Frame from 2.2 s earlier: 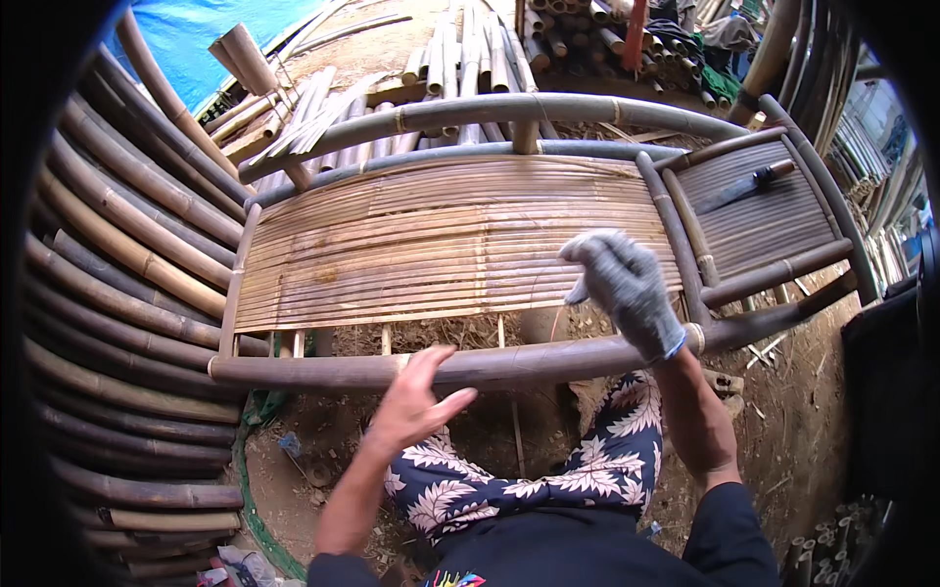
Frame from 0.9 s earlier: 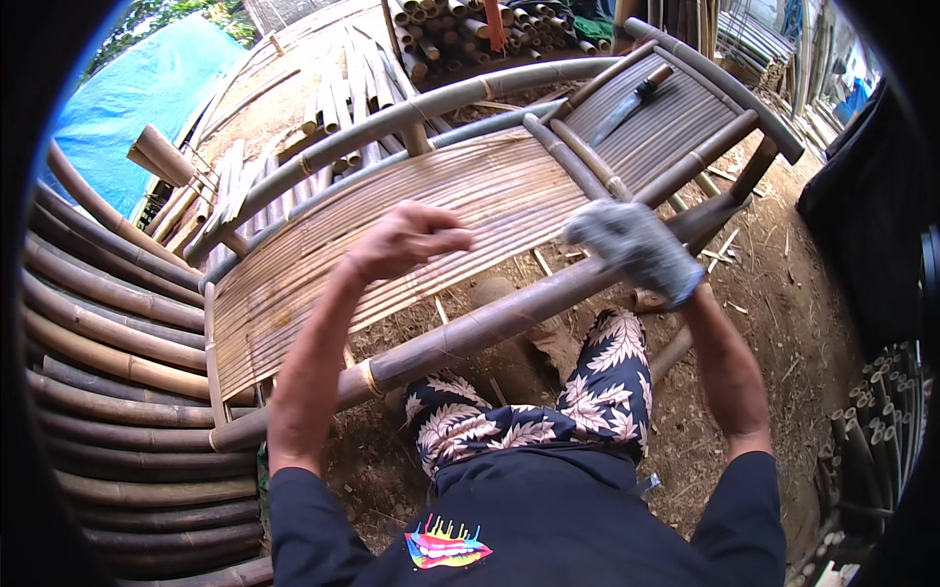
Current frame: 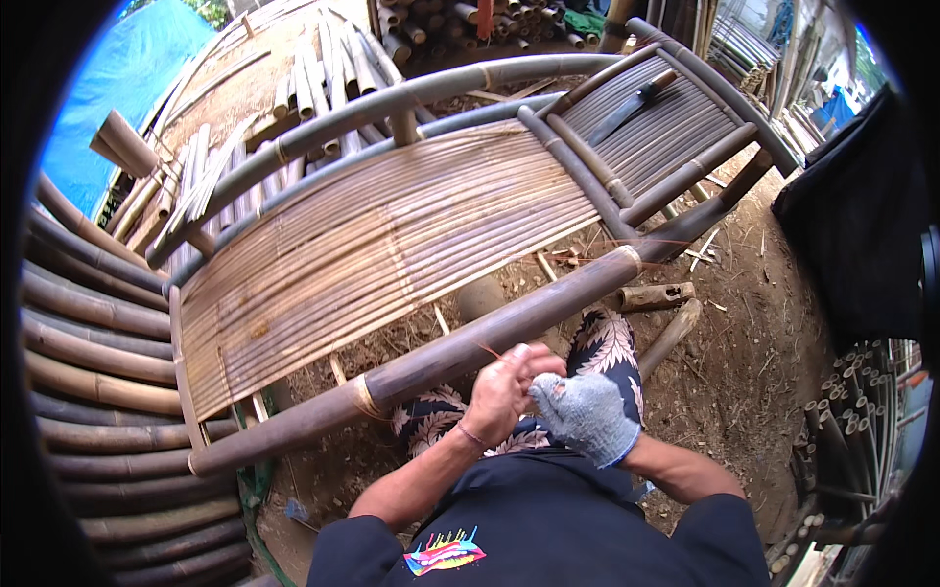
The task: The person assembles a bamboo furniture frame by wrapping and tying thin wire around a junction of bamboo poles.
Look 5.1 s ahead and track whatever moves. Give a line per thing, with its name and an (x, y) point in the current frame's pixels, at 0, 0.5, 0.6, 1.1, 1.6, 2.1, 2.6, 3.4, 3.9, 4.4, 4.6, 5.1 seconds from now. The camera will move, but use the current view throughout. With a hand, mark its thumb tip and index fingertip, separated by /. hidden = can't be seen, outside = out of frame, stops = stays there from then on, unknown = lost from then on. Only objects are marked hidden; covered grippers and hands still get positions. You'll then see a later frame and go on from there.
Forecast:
thin copper wire: (532, 374) (501, 387) (505, 391) (497, 425) (488, 427) (473, 421) (473, 406) (493, 355) (512, 354) (555, 283) stops
left hand: (516, 347)/(544, 348) (503, 383)/(516, 405) (511, 403)/(515, 424) (478, 374)/(495, 370) (461, 354)/(475, 351) (446, 326)/(461, 321) (454, 305)/(469, 302) (493, 307)/(487, 315) (538, 292)/(534, 297) (557, 287)/(557, 285) (552, 283)/(551, 285) (544, 280)/(539, 278)
right hand: (541, 398)/(548, 398) (519, 410)/(506, 398) (508, 402)/(492, 385) (506, 436)/(506, 442) (498, 450)/(503, 451) (499, 452)/(500, 451) (500, 449)/(501, 450) (582, 258)/(580, 256) (559, 282)/(560, 283) (562, 278)/(569, 280) (568, 252)/(563, 241) (560, 281)/(559, 271)

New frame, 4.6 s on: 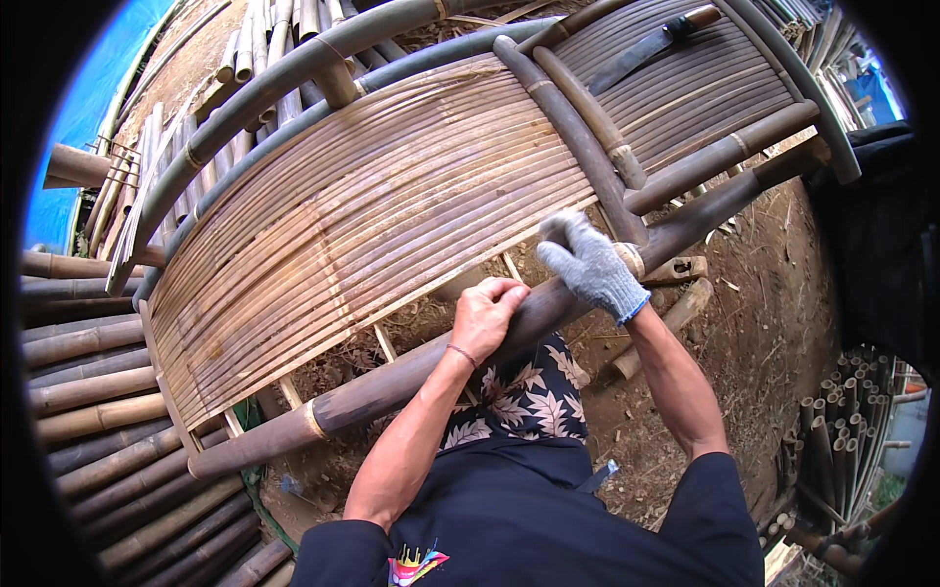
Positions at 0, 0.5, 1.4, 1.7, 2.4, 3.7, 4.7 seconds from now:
thin copper wire: (526, 286) (523, 289) (530, 292) (536, 314) (526, 298) (517, 282) (520, 287)
left hand: (524, 291)/(524, 289) (514, 286)/(510, 280) (518, 287)/(515, 291) (551, 350)/(545, 349) (509, 298)/(499, 293) (514, 284)/(511, 280) (517, 286)/(512, 299)
right hand: (547, 252)/(542, 235) (533, 293)/(533, 280) (549, 299)/(546, 285) (529, 275)/(538, 271) (549, 302)/(562, 301) (523, 288)/(521, 274) (529, 298)/(528, 284)

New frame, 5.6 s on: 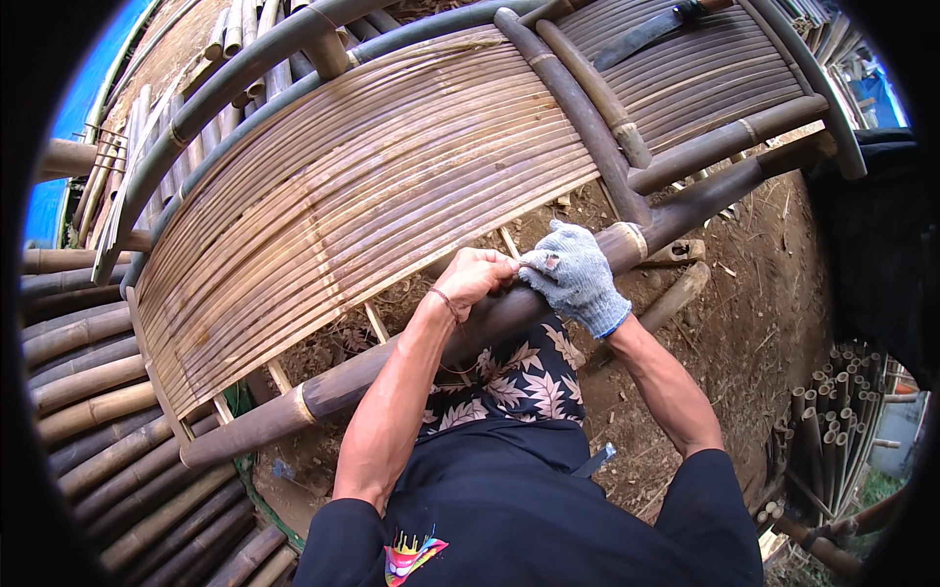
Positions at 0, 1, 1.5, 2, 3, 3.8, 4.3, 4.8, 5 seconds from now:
thin copper wire: (519, 267) (521, 289) (610, 287) (606, 328) hidden (564, 275) stops
thin copper wire: hidden hidden hidden hidden hidden (449, 383) (470, 366) (479, 355) (476, 390)
left hand: (516, 265)/(516, 276) (511, 313)/(506, 313) (551, 421)/(543, 388) (581, 345)/(540, 339) (509, 238)/(510, 231) (394, 431)/(425, 392) (352, 314)/(375, 312) (500, 448)/(509, 444) (460, 403)/(480, 384)
right hand: (525, 277)/(531, 264) (527, 251)/(537, 244) (640, 319)/(630, 329) (725, 333)/(711, 364) (602, 297)/(540, 280) (479, 436)/(459, 421) (620, 428)/(628, 416) (483, 377)/(472, 384) (490, 435)/(488, 428)

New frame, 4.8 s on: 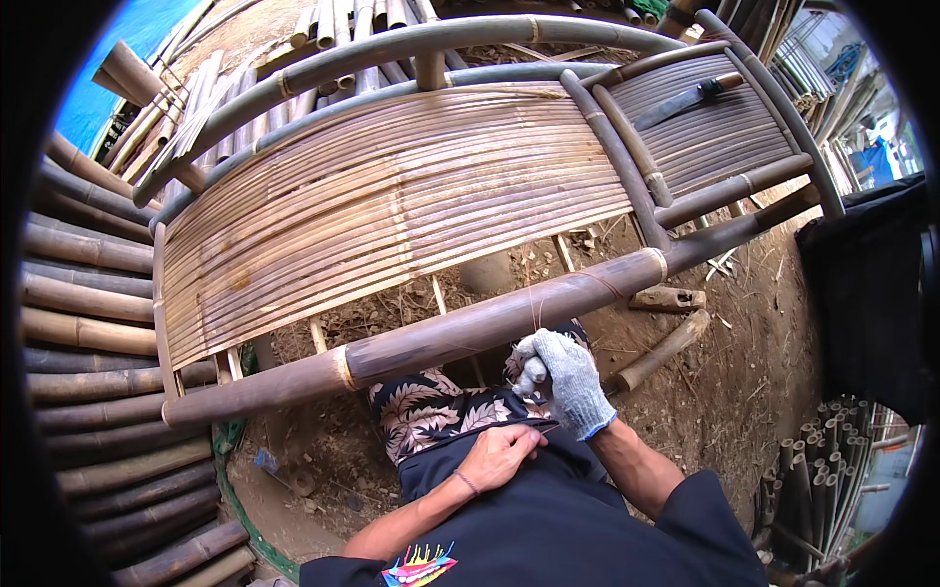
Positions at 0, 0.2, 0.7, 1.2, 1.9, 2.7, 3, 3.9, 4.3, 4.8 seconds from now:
thin copper wire: (535, 330) (523, 367) (529, 418) (536, 429) (530, 431) (408, 376) (390, 389) (433, 384) (439, 326) (453, 304)
left hand: (535, 431)/(539, 434) (507, 378)/(521, 369) (512, 362)/(530, 373) (505, 416)/(518, 427) (484, 428)/(494, 431) (322, 323)/(334, 318) (363, 325)/(360, 327) (438, 315)/(434, 318) (421, 328)/(420, 329) (447, 305)/(447, 302)
right hand: (535, 350)/(523, 358) (534, 409)/(531, 403) (537, 396)/(533, 373) (532, 383)/(517, 365) (551, 371)/(537, 353) (426, 321)/(455, 301) (527, 268)/(515, 267) (452, 307)/(457, 306) (470, 322)/(471, 317) (464, 299)/(447, 282)

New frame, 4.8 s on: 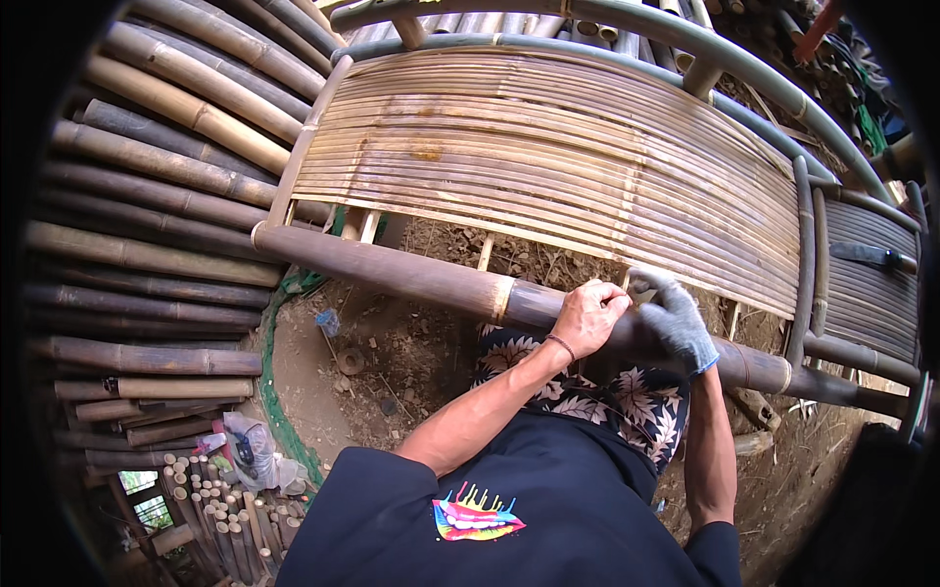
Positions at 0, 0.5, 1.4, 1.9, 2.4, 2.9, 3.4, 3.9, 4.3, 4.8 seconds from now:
thin copper wire: (629, 301) (617, 302) (604, 313) (592, 391) (587, 392) (585, 393) (589, 395) (582, 392) (611, 319) (611, 318)
left hand: (625, 299)/(623, 296) (616, 301)/(614, 294) (602, 321)/(598, 312) (595, 306)/(603, 295) (597, 315)/(606, 300) (599, 317)/(608, 300) (602, 317)/(609, 301) (601, 319)/(608, 304) (609, 322)/(615, 305) (594, 306)/(596, 298)
right hand: (642, 304)/(634, 278) (633, 304)/(634, 293) (631, 300)/(632, 300) (665, 344)/(671, 339) (611, 558)/(598, 558) (641, 486)/(629, 483) (631, 498)/(619, 496) (685, 474)/(685, 464) (634, 306)/(630, 287) (633, 308)/(631, 309)

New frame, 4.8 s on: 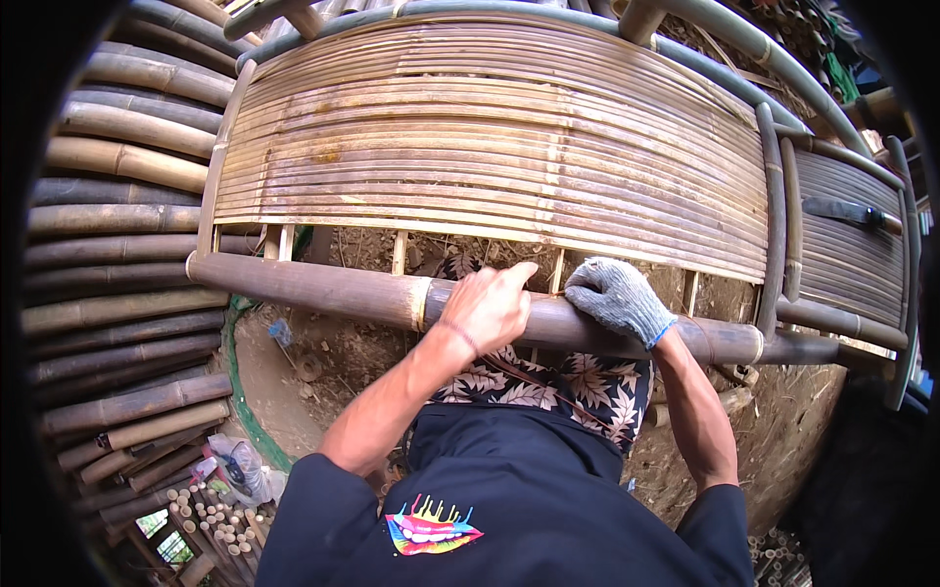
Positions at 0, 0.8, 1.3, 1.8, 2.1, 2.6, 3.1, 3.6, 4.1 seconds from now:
thin copper wire: (555, 298) (551, 300) (562, 299) (550, 285) (553, 289) (554, 292) (534, 319) stops
left hand: (527, 295)/(531, 285) (525, 318)/(524, 312) (555, 301)/(556, 293) (545, 282)/(539, 277) (545, 292)/(545, 281) (544, 293)/(545, 293) (436, 385)/(429, 361) (427, 483)/(425, 480) (427, 482)/(426, 480)
right hand: (574, 292)/(573, 290) (566, 291)/(577, 292) (572, 291)/(575, 293) (555, 294)/(558, 288) (563, 297)/(564, 289) (565, 297)/(569, 290) (591, 283)/(594, 281) (600, 281)/(602, 277) (601, 280)/(604, 279)

